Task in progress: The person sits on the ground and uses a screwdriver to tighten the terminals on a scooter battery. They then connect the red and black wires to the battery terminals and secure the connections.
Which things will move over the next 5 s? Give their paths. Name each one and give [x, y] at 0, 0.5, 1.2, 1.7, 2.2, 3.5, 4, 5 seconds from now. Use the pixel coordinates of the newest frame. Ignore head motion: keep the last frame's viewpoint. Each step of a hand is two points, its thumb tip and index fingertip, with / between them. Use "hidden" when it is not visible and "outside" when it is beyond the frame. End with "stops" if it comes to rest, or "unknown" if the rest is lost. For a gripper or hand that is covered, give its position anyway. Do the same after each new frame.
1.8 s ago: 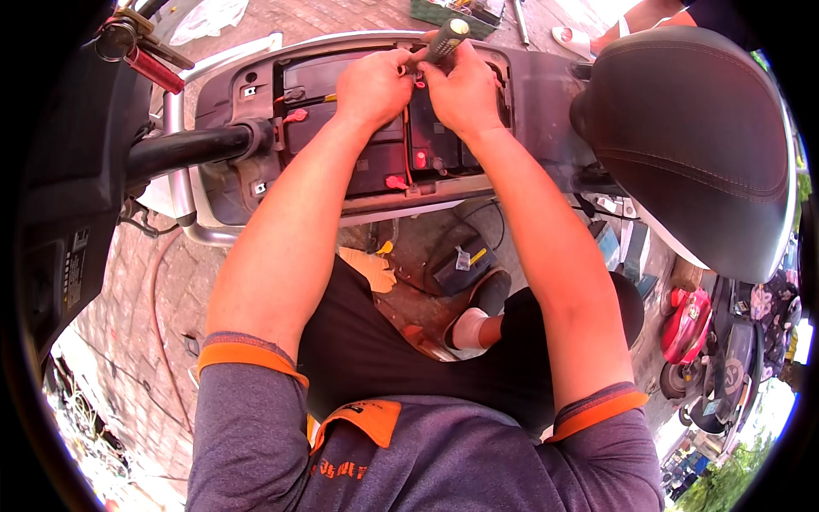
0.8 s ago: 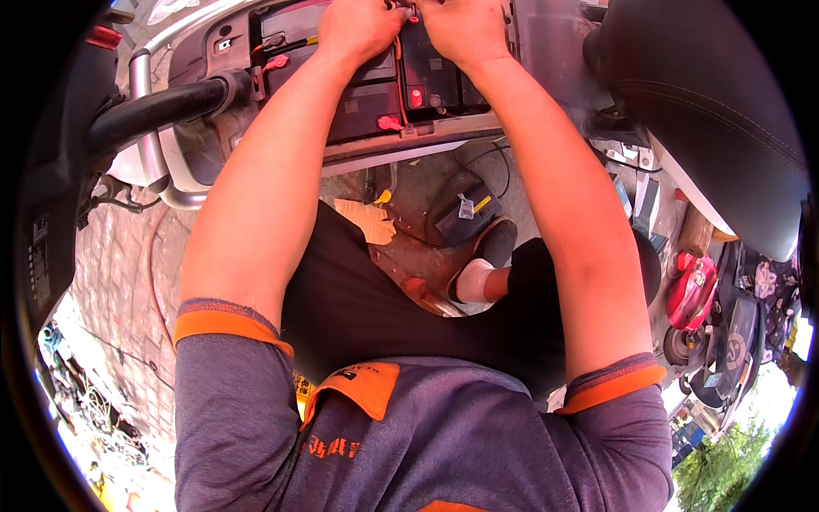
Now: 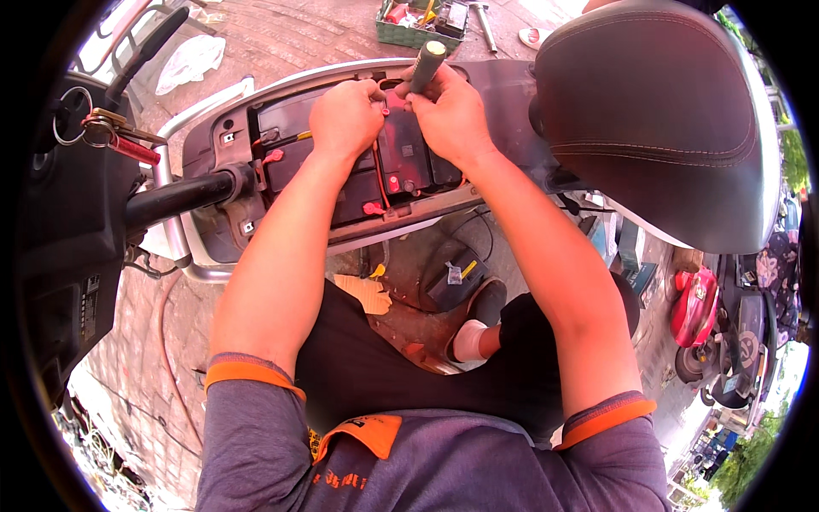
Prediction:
black and yellow screwdriver: [424, 70] [409, 70] [375, 77] [355, 197] [394, 304] hidden [408, 323] [408, 323]
purple T-handle wrench: hidden hidden hidden hidden hidden [525, 334] [523, 313] [495, 154]
long orange wire with red cap: [385, 92] [378, 91] [367, 97] [379, 144] [425, 188] [425, 188] [426, 178] [414, 137]
left hand: [375, 102]/[378, 98] [378, 102]/[372, 98] [318, 73]/[323, 75] [344, 111]/[356, 114] [282, 104]/[284, 121] [302, 194]/[317, 188] [392, 200]/[388, 194] [406, 198]/[399, 185]
right hand: [409, 94]/[405, 80] [415, 94]/[413, 88] [368, 97]/[395, 85] [373, 257]/[363, 241] [420, 321]/[419, 304] [516, 346]/[520, 348] [527, 322]/[531, 313] [470, 156]/[472, 140]

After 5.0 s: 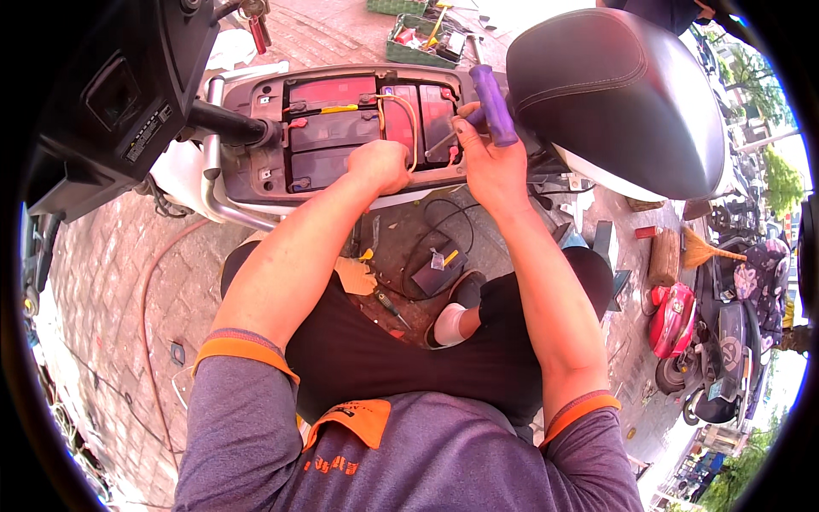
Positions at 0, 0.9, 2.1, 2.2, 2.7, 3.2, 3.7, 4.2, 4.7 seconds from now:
purple T-handle wrench: [476, 118] [449, 119] [426, 123] [416, 124] [409, 132] [422, 129] [416, 128] [405, 126] [419, 106]
long orange wire with red cap: [413, 125] [367, 122] [363, 124] [355, 126] [321, 102] [365, 123] [392, 137] [378, 112] [358, 107]
left hand: [402, 174]/[396, 166] [314, 136]/[310, 141] [322, 137]/[315, 139] [319, 139]/[312, 140] [306, 112]/[301, 127] [330, 139]/[321, 143] [361, 177]/[340, 170] [366, 173]/[377, 147] [341, 131]/[330, 133]
right hand: [458, 122]/[460, 112] [425, 121]/[429, 115] [405, 134]/[409, 127] [400, 137]/[401, 130] [404, 143]/[396, 131] [402, 138]/[408, 128] [391, 134]/[399, 130] [371, 121]/[378, 128] [393, 88]/[387, 106]

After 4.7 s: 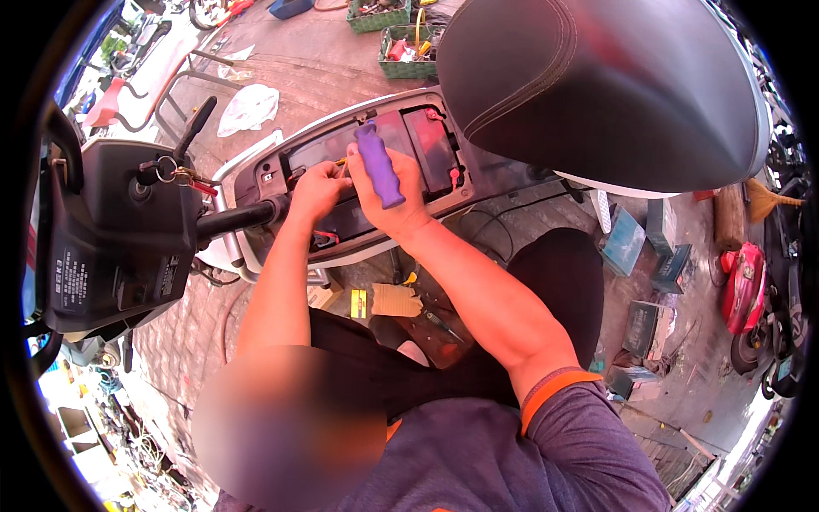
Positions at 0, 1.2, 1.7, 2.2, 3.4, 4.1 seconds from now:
purple T-handle wrench: [377, 165] [285, 145] [298, 88] [377, 86] hidden hidden
black battery with red and blue terminals: [394, 138] [398, 228] [400, 205] [395, 199] [385, 150] [385, 143]
long orange wire with red cap: [343, 165] hidden [351, 155] [367, 199] [319, 193] hidden
left hand: [348, 180]/[340, 183] [395, 242]/[362, 220] [397, 179]/[387, 200] [395, 142]/[395, 124] [378, 194]/[367, 189] [402, 205]/[402, 196]
right hand: [349, 155]/[354, 169] [257, 256]/[280, 199] [260, 149]/[290, 121] [322, 59]/[323, 71] outside/[294, 23] outside/[292, 3]

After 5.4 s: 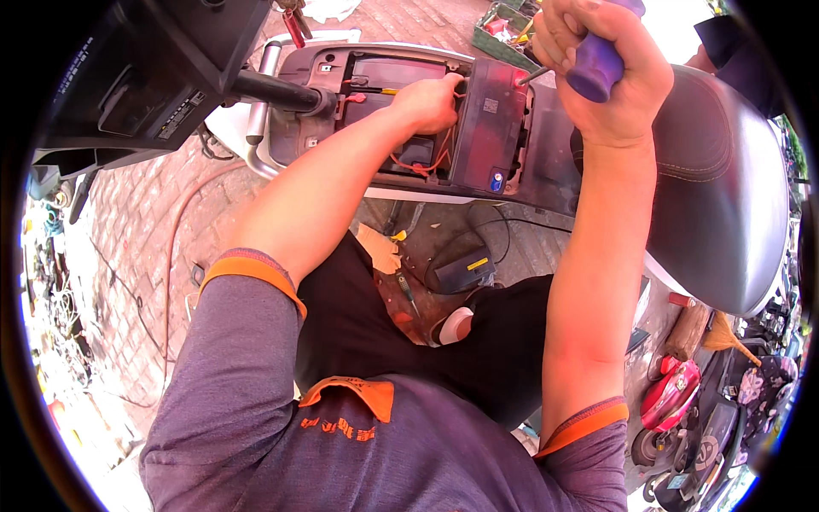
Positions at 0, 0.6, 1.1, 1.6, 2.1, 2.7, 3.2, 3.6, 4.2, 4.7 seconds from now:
purple T-handle wrench: [582, 61] [589, 44] [536, 49] [502, 57] [503, 56] [499, 57] [497, 58] [497, 62] [509, 60] [490, 58]
black battery with red and blue terminals: [490, 128] [445, 70] [437, 107] [457, 126] [459, 113] [470, 115] [462, 129] [468, 147] stops
long orange wire with red cap: [442, 156] [438, 150] [425, 160] [412, 167] [410, 160] [422, 157] [428, 151] [427, 154] [421, 165] [415, 158]
left hand: [444, 107]/[448, 84] [424, 107]/[438, 104] [426, 112]/[436, 104] [422, 117]/[431, 101] [434, 115]/[430, 98] [445, 122]/[434, 106] [433, 121]/[427, 99] [432, 114]/[427, 94] [467, 90]/[467, 86] [470, 83]/[465, 78]
right hand: outside/[579, 22] outside/[590, 9] outside/[549, 14] [494, 14]/[501, 24] [497, 21]/[504, 26] [485, 30]/[484, 36] [486, 75]/[502, 65] [491, 73]/[494, 67] [448, 65]/[494, 55] [467, 80]/[481, 71]

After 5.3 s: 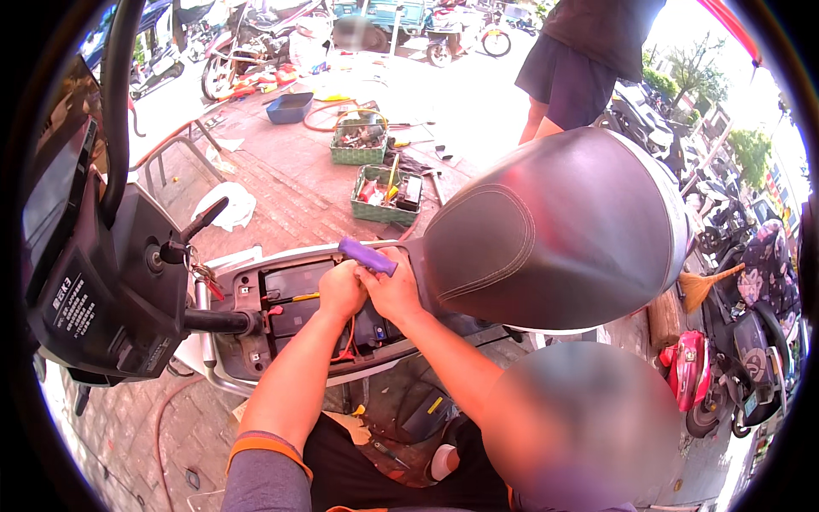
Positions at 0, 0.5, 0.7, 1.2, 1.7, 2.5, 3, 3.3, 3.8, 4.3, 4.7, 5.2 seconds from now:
black and yellow screwdriver: [388, 453] [388, 453] [388, 453] [388, 453] [388, 453] [388, 453] [406, 428] [421, 406] [455, 351] [445, 342] [438, 337] [430, 331]
purple T-handle wrench: [367, 259] [362, 260] [369, 241] [435, 393] hidden hidden [474, 391] stops
short orange wire with red cap: hidden hidden hidden hidden [393, 323] [384, 316] [387, 326] [401, 332] [414, 323] stops
left hand: [372, 271]/[369, 267] [366, 271]/[364, 266] [370, 274]/[366, 265] [377, 336]/[360, 325] [387, 290]/[374, 281] [369, 278]/[358, 270] [365, 306]/[356, 299] [390, 326]/[383, 318] [414, 317]/[405, 306] [415, 324]/[403, 312] stops
right hand: [361, 269]/[374, 259] [364, 268]/[368, 257] [371, 262]/[373, 254] [463, 399]/[454, 392] [443, 390]/[443, 381] [393, 341]/[400, 337] [380, 447]/[377, 440] [386, 443]/[379, 430] [464, 354]/[461, 343] [443, 347]/[447, 332] [438, 344]/[441, 330] [431, 352]/[432, 336]

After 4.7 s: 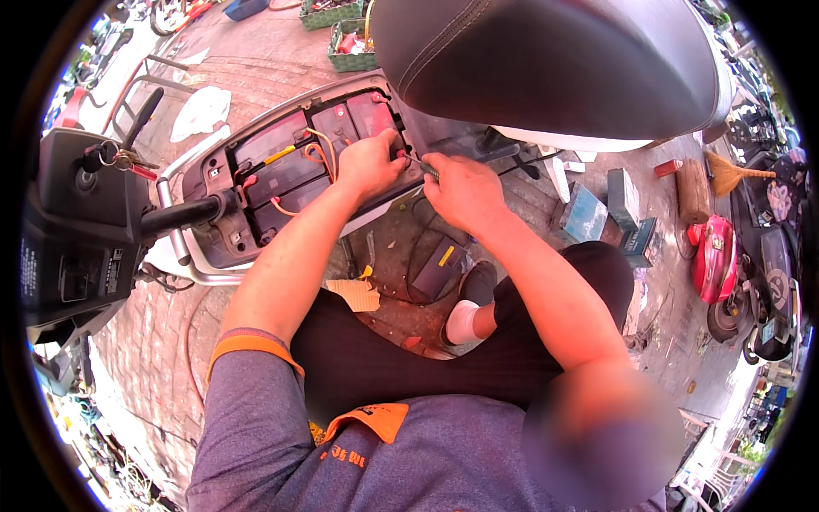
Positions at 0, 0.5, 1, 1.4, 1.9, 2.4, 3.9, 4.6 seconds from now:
black and yellow screwdriver: [426, 168] [416, 162] [424, 155] [425, 168] [429, 168] [427, 166] [379, 142] [401, 128]
left hand: [404, 160]/[394, 150] [402, 160]/[395, 150] [403, 146]/[389, 141] [397, 155]/[397, 145] [397, 158]/[401, 148] [395, 150]/[392, 141] [378, 175]/[374, 166] [365, 152]/[364, 142]
right hand: [430, 178]/[433, 162] [424, 190]/[423, 170] [431, 170]/[432, 149] [431, 180]/[432, 163] [433, 178]/[436, 163] [430, 174]/[431, 158] [391, 125]/[382, 136] [395, 132]/[409, 125]

